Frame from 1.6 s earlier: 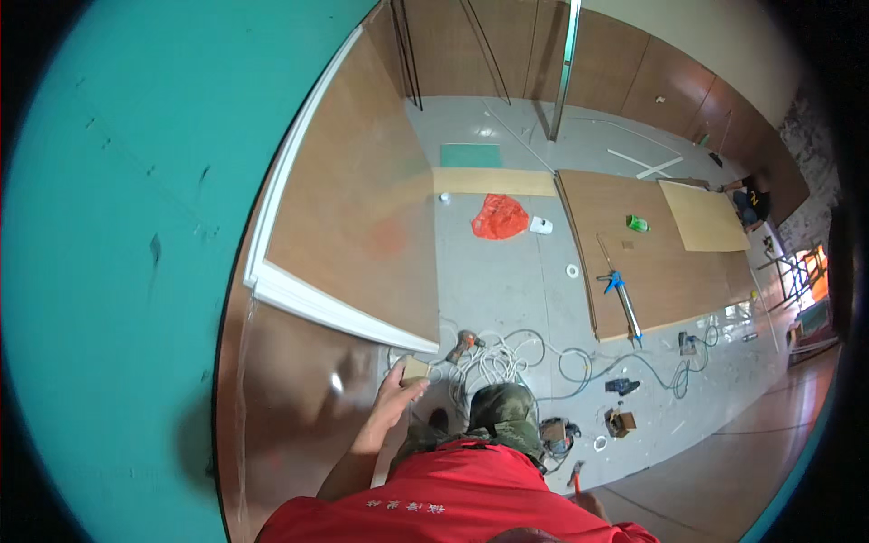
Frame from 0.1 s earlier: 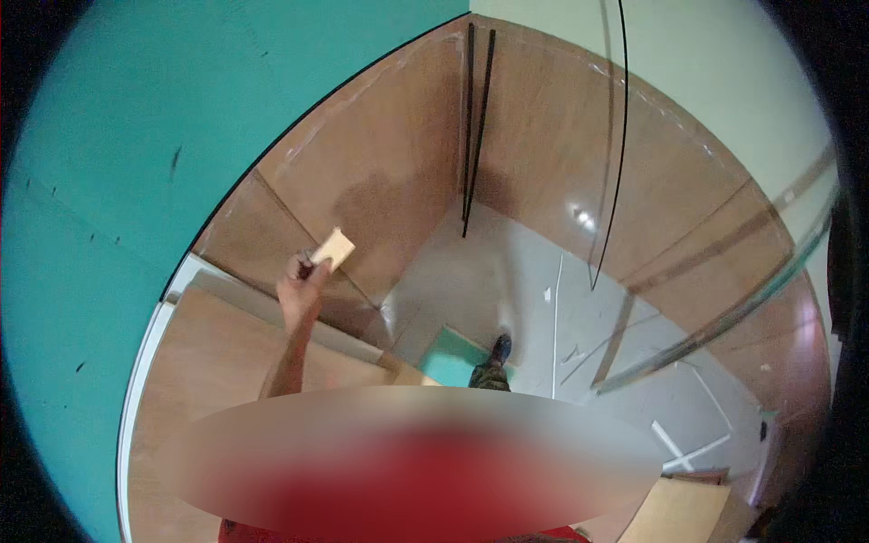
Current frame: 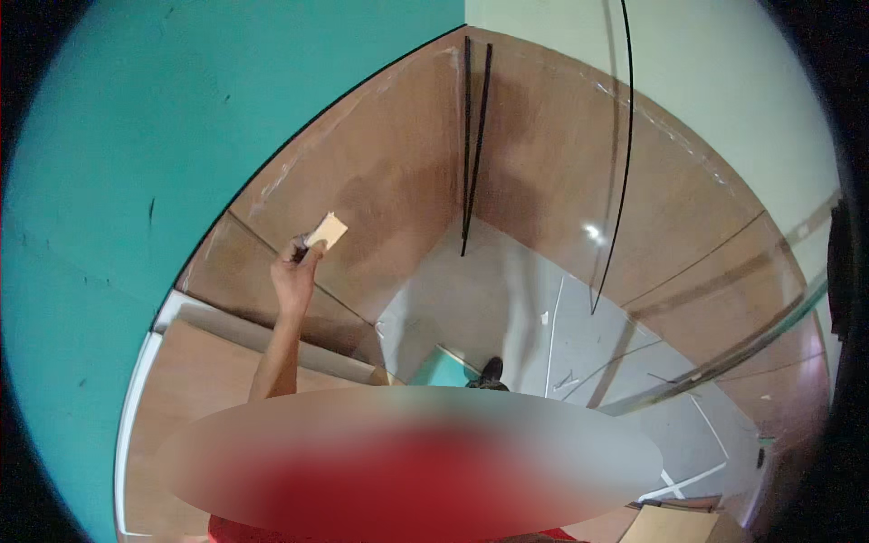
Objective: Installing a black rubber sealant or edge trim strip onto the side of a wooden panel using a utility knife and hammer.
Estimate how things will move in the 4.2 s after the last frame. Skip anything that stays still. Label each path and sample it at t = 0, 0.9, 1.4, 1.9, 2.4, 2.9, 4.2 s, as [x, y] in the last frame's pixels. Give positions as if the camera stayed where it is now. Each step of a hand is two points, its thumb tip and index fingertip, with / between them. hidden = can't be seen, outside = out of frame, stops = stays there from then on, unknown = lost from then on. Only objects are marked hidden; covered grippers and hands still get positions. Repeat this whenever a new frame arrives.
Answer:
small wooden block: [326, 232] [454, 13] [458, 18] [462, 18] [464, 17] [464, 17] [443, 23]
claw hammer with orange and black handle: hidden [533, 21] [503, 9] stops
utility knife: [299, 247] hidden hidden hidden hidden hidden [432, 20]
left hand: [320, 248]/[317, 244] [450, 20]/[444, 16] [455, 24]/[451, 21] [464, 26]/[457, 19] [459, 22]/[455, 18] [459, 23]/[455, 19] [434, 29]/[435, 25]
right hand: [538, 489]/[536, 490] [542, 36]/[536, 21] [506, 15]/[500, 7] [500, 13]/[496, 13] [503, 13]/[494, 3] stops

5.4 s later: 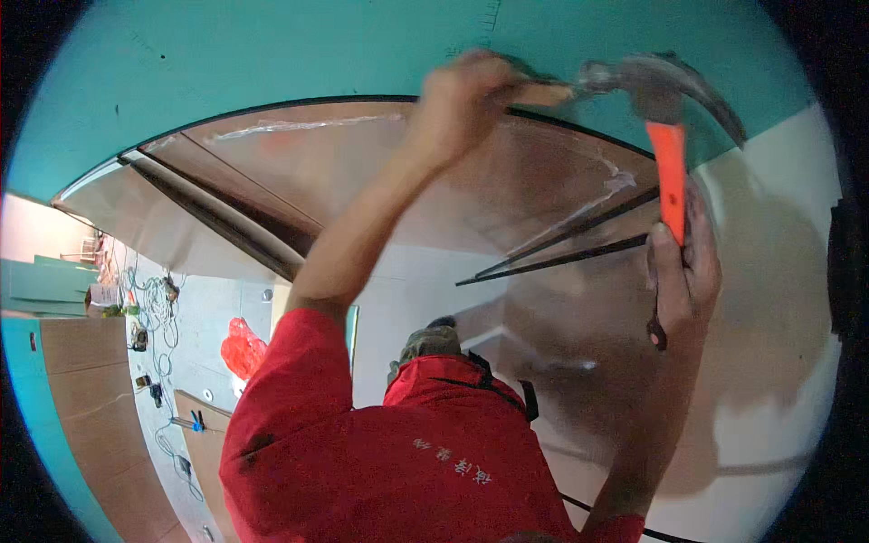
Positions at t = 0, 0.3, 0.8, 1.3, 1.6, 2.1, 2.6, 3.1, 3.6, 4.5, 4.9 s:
small wooden block: [539, 94] [486, 93] [494, 92] [493, 94] [467, 105] [554, 312] [538, 356] [513, 366] [516, 347] [441, 327] [348, 351]
claw hammer with orange and black handle: [669, 190] [614, 128] [592, 108] [591, 102] [562, 177] [613, 315] [578, 355] [549, 357] [558, 342] [447, 287] [333, 333]
utility knife: [502, 70] [465, 65] [455, 71] [444, 76] [438, 80] [543, 291] hidden hidden hidden hidden hidden
left hand: [518, 95]/[521, 86] [459, 89]/[462, 83] [468, 92]/[456, 73] [465, 95]/[452, 73] [443, 103]/[452, 80] [538, 298]/[553, 283] [630, 238]/[642, 220] [655, 229]/[668, 212] [580, 200]/[585, 175] [422, 347]/[416, 337] [344, 375]/[348, 368]
right hand: [666, 224]/[679, 181] [630, 168]/[628, 122] [616, 142]/[601, 97] [612, 139]/[593, 96] [566, 208]/[576, 176] [572, 327]/[590, 313] [555, 366]/[564, 363] [530, 374]/[538, 373] [530, 354]/[540, 349] [449, 317]/[449, 301] [352, 355]/[349, 346]

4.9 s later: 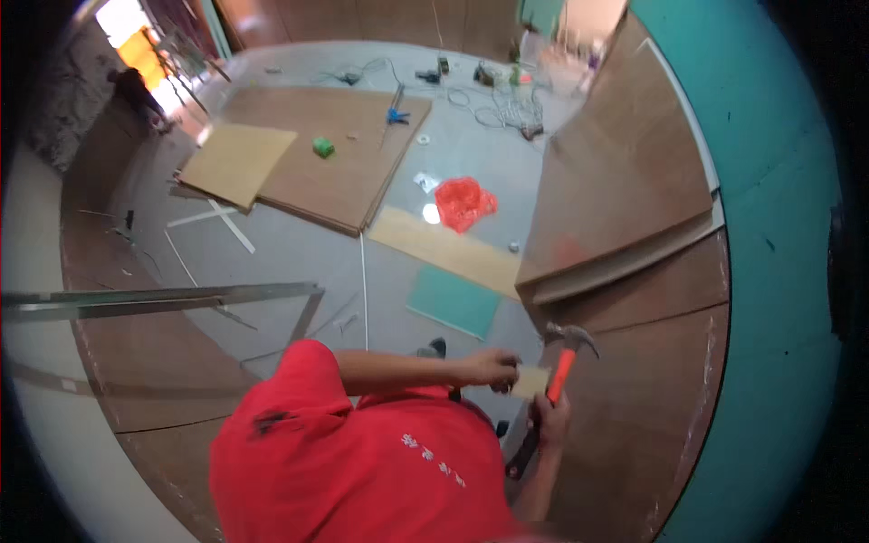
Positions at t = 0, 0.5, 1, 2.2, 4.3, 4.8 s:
small wooden block: [530, 383] [502, 325] [492, 333] [491, 304] stops
claw hammer with orange and black handle: [558, 380] [518, 371] [502, 360] [504, 291] [496, 293] [496, 293]
long aluminium straightedge bar: [163, 300] [163, 300] [163, 300] [163, 300] [529, 110] [535, 142]
left hand: [513, 377]/[513, 377] [446, 327]/[445, 325] [386, 416]/[383, 418] [189, 351]/[183, 359] [492, 185]/[486, 139] [381, 386]/[366, 380]
right hand: [536, 394]/[539, 389] [510, 347]/[510, 349] [499, 342]/[503, 344] [481, 264]/[483, 270] unknown

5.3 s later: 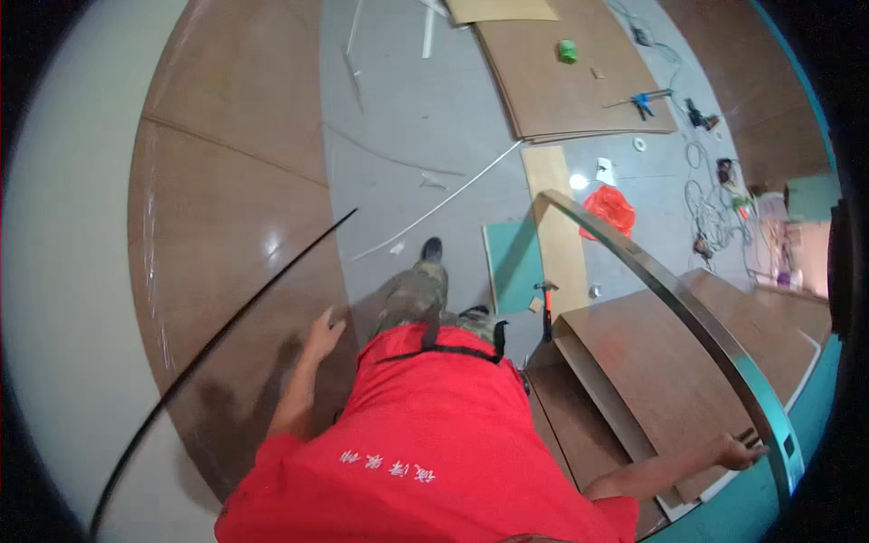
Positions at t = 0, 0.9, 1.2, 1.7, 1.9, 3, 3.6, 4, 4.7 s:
long aluminium straightedge bar: [690, 310] [602, 148] stops
utility knife: hidden [482, 83] [458, 50] [540, 53] [641, 65] hidden hidden hidden hidden
left hand: [343, 323]/[333, 306] [481, 91]/[483, 87] [461, 56]/[460, 53] [546, 60]/[541, 56] [645, 70]/[643, 70] [665, 104]/[656, 106] [652, 117]/[644, 117] [659, 134]/[654, 135] [628, 109]/[619, 102]
right hand: [758, 441]/[762, 441] [535, 325]/[533, 327] [577, 244]/[572, 247] [673, 202]/[669, 206] [687, 218]/[686, 221] [738, 206]/[735, 210] [736, 201]/[733, 207] [718, 195]/[717, 202] [723, 201]/[721, 207]

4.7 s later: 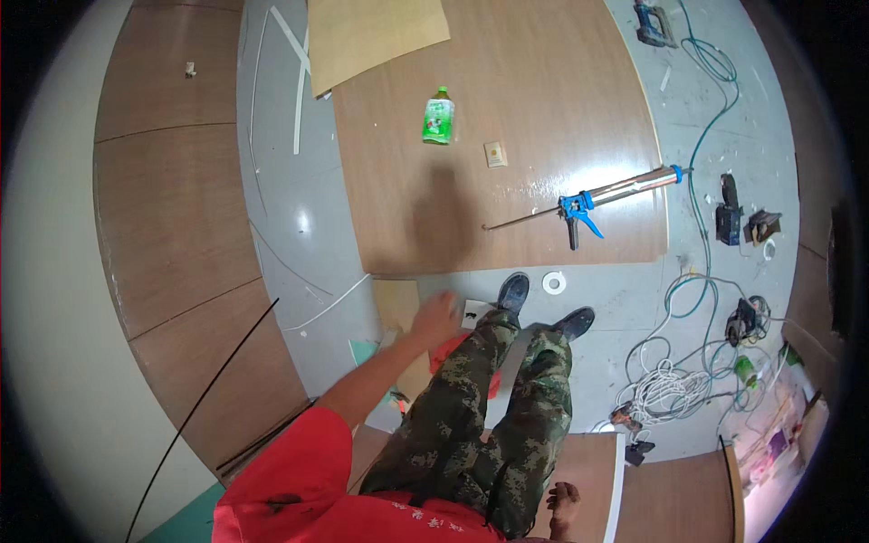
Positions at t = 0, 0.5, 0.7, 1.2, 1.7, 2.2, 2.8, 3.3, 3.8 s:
green tea bottle: [437, 118] [437, 118] [437, 118] [439, 115] [461, 160] [356, 171] [138, 251] [385, 311] [466, 248]
left hand: [455, 313]/[451, 291] [454, 215]/[439, 185] [455, 217]/[441, 188] [443, 132]/[420, 126] [463, 176]/[447, 163] [393, 240]/[306, 178] [239, 292]/[127, 260] [390, 334]/[321, 269] [479, 323]/[452, 293]
right hand: [562, 486]/[557, 486] [562, 487]/[559, 488] [561, 488]/[558, 489] [546, 402]/[547, 409] [573, 439]/[570, 442] [602, 486]/[600, 483] [650, 417]/[650, 409] [597, 396]/[605, 360] [482, 244]/[500, 228]

